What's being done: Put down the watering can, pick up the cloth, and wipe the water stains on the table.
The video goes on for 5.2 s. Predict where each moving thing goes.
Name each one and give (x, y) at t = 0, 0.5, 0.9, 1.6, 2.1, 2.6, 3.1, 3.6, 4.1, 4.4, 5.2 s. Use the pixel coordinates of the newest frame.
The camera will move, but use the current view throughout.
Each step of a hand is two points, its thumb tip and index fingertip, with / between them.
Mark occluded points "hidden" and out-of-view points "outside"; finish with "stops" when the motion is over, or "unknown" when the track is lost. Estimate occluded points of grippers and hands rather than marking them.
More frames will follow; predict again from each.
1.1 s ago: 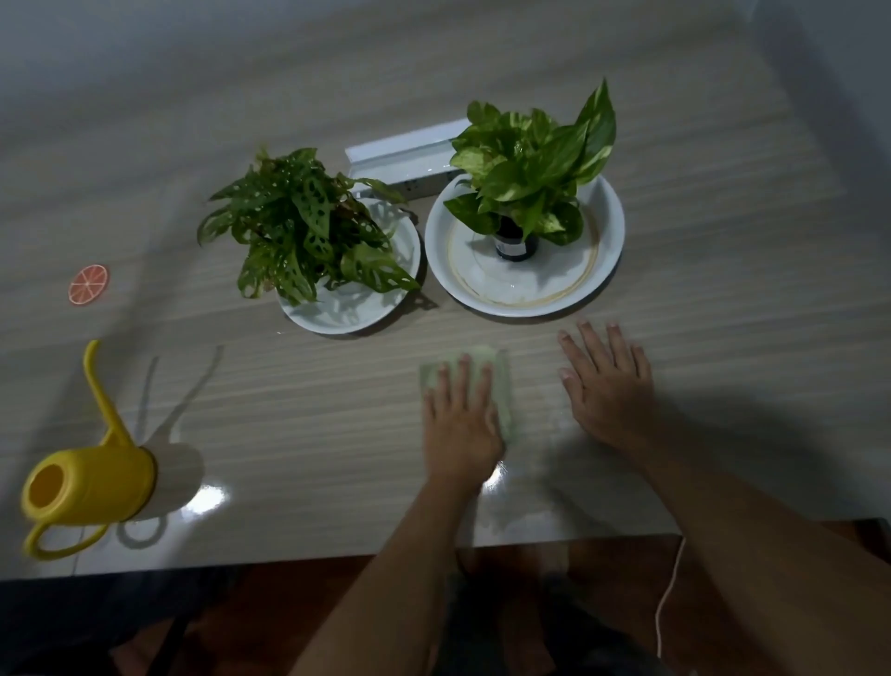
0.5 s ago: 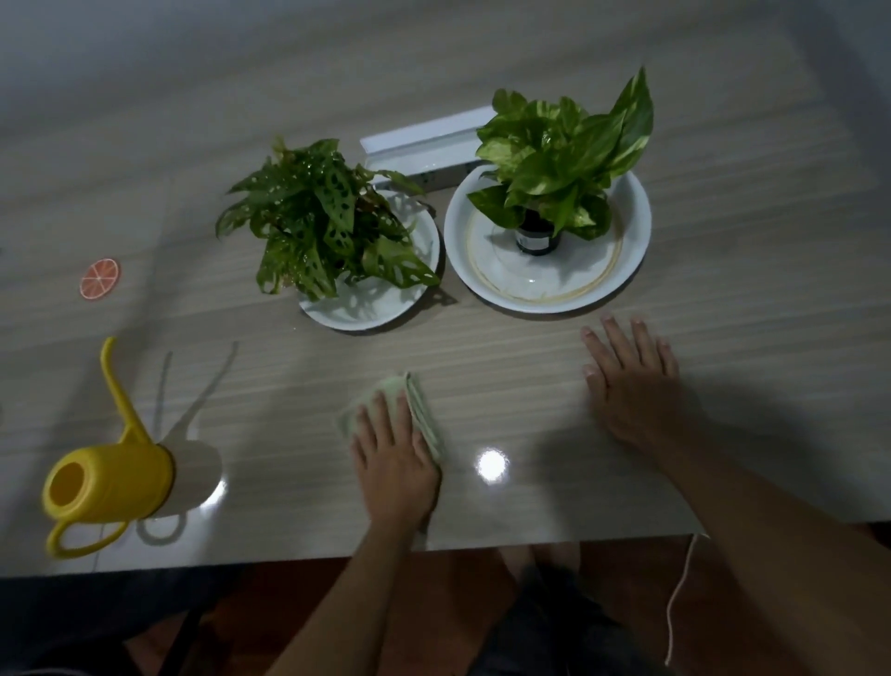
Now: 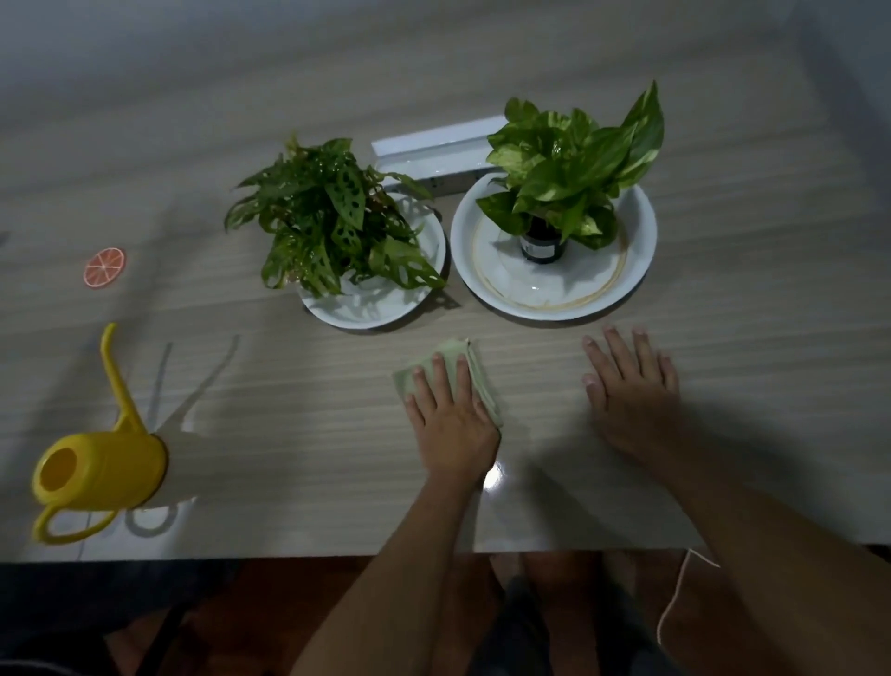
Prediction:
light green folded cloth: (447, 390) (452, 326) (560, 437) (620, 411) (619, 400) (621, 370) (649, 365) (702, 369) (692, 324) (644, 409) (552, 447)
left hand: (474, 401)/(457, 365) (478, 326)/(454, 300) (589, 452)/(572, 403) (645, 425)/(635, 377) (646, 415)/(635, 368) (646, 382)/(630, 341) (673, 379)/(660, 336) (726, 386)/(719, 338) (716, 337)/(703, 297) (672, 429)/(663, 379) (581, 467)/(566, 416)
right hand: (593, 377)/(596, 342) (595, 379)/(595, 342) (666, 367)/(663, 332) (708, 373)/(704, 336) (707, 372)/(703, 336) (736, 349)/(729, 315) (736, 350)/(733, 315) (777, 293)/(774, 263) (778, 291)/(776, 261) (780, 289)/(778, 258) (618, 361)/(613, 325)

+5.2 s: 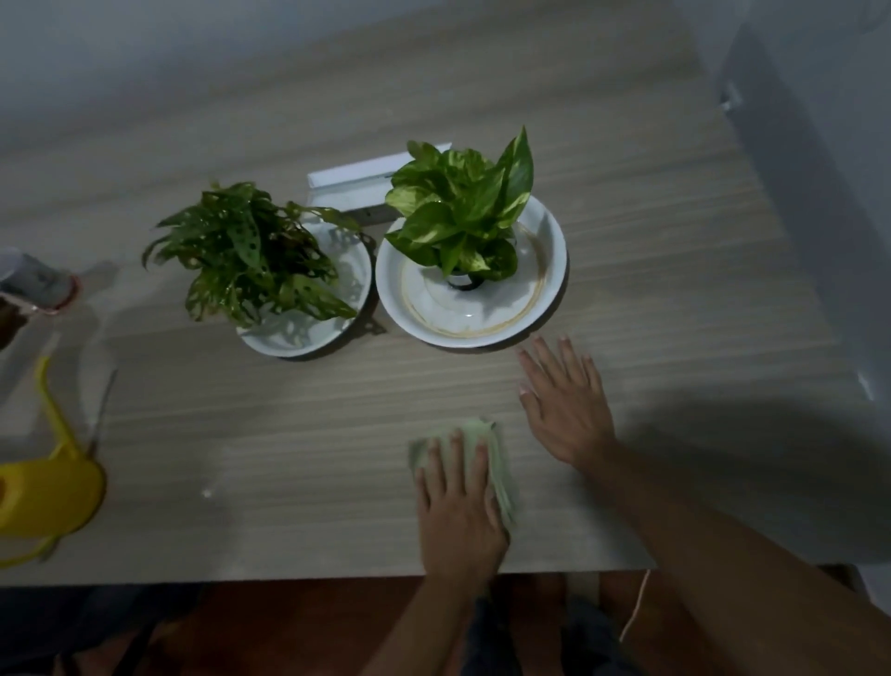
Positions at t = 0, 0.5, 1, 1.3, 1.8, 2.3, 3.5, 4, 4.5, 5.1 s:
light green folded cloth: (461, 474) (409, 425) (383, 356) (381, 350) (379, 359) (363, 414) (431, 458) (409, 454) (178, 486) (156, 485)
left hand: (488, 493)/(476, 442) (432, 435)/(419, 397) (404, 354)/(382, 327) (403, 354)/(386, 323) (403, 362)/(391, 332) (377, 430)/(379, 387) (388, 453)/(372, 464) (373, 464)/(361, 466) (155, 496)/(133, 504) (156, 485)/(156, 454)
right hand: (525, 388)/(525, 351) (518, 401)/(522, 363) (516, 400)/(520, 362) (502, 402)/(512, 363) (470, 407)/(480, 365) (468, 409)/(478, 367) (459, 429)/(494, 426) (429, 447)/(440, 438) (195, 481)/(204, 458) (162, 492)/(169, 444)

